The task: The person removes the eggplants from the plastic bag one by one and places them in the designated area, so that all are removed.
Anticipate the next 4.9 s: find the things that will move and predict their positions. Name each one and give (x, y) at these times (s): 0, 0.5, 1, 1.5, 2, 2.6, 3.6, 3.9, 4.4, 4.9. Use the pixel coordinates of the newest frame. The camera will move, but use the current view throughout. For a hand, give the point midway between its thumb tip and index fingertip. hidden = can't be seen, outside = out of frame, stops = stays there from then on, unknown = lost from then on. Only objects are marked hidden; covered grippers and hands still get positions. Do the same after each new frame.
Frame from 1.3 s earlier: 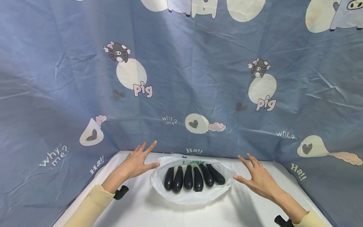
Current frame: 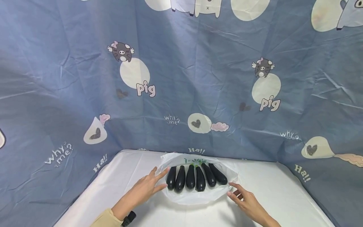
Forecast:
left hand: (164, 177) (166, 169) (167, 169) (171, 166) (170, 167) (172, 169) (174, 171) stops
right hand: (224, 187) (226, 186) (227, 186) (222, 181) (221, 173) (216, 172) (218, 176) (218, 177) (219, 178) (221, 178)

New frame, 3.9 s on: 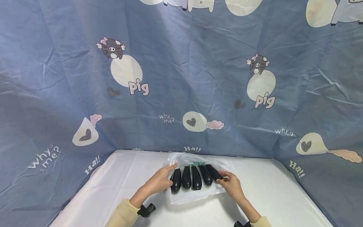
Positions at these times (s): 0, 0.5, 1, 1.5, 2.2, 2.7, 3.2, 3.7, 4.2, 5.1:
dark purple eggplant: (214, 173) (215, 174) (216, 174) (216, 175) (216, 175) (216, 177) (217, 179) (217, 179) (218, 179) (220, 181)
right hand: (214, 176) (215, 177) (216, 177) (214, 176) (213, 177) (214, 180) (215, 182) (217, 182) (217, 183) (220, 185)

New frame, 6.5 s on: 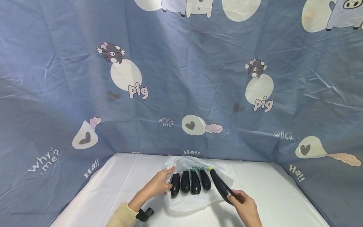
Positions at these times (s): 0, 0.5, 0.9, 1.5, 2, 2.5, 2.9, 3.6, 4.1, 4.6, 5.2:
dark purple eggplant: (222, 187) (227, 182) (238, 176) (246, 176) (244, 180) (242, 184) (242, 185) (243, 185) (244, 186) stops
right hand: (225, 193) (232, 189) (241, 182) (247, 180) (245, 183) (244, 187) (243, 190) (243, 189) (244, 190) (245, 188) (249, 188)

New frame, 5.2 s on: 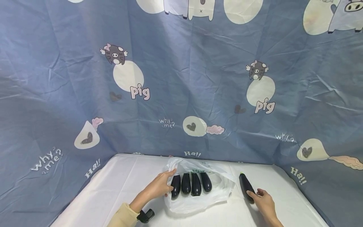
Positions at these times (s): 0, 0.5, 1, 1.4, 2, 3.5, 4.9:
right hand: (250, 190) (252, 185) (248, 177) (242, 173) (227, 174) (210, 180) (203, 183)

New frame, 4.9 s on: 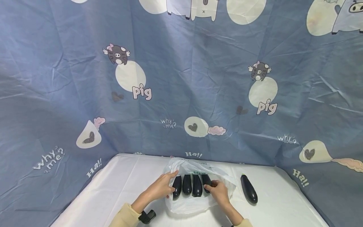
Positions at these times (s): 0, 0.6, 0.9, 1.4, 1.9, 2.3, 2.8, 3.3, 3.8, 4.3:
dark purple eggplant: (207, 183) (207, 183) (208, 183) (210, 183) (211, 186) (213, 187) (216, 191) (218, 194) (228, 188) (239, 182)
right hand: (204, 184) (205, 183) (206, 184) (208, 185) (210, 188) (213, 190) (216, 196) (219, 199) (230, 193) (241, 188)

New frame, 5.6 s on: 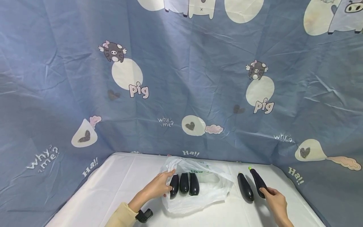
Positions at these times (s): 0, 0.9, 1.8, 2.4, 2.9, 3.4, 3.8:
right hand: (260, 188) (259, 193) (259, 193) (259, 191) (260, 189) (254, 181) (241, 178)

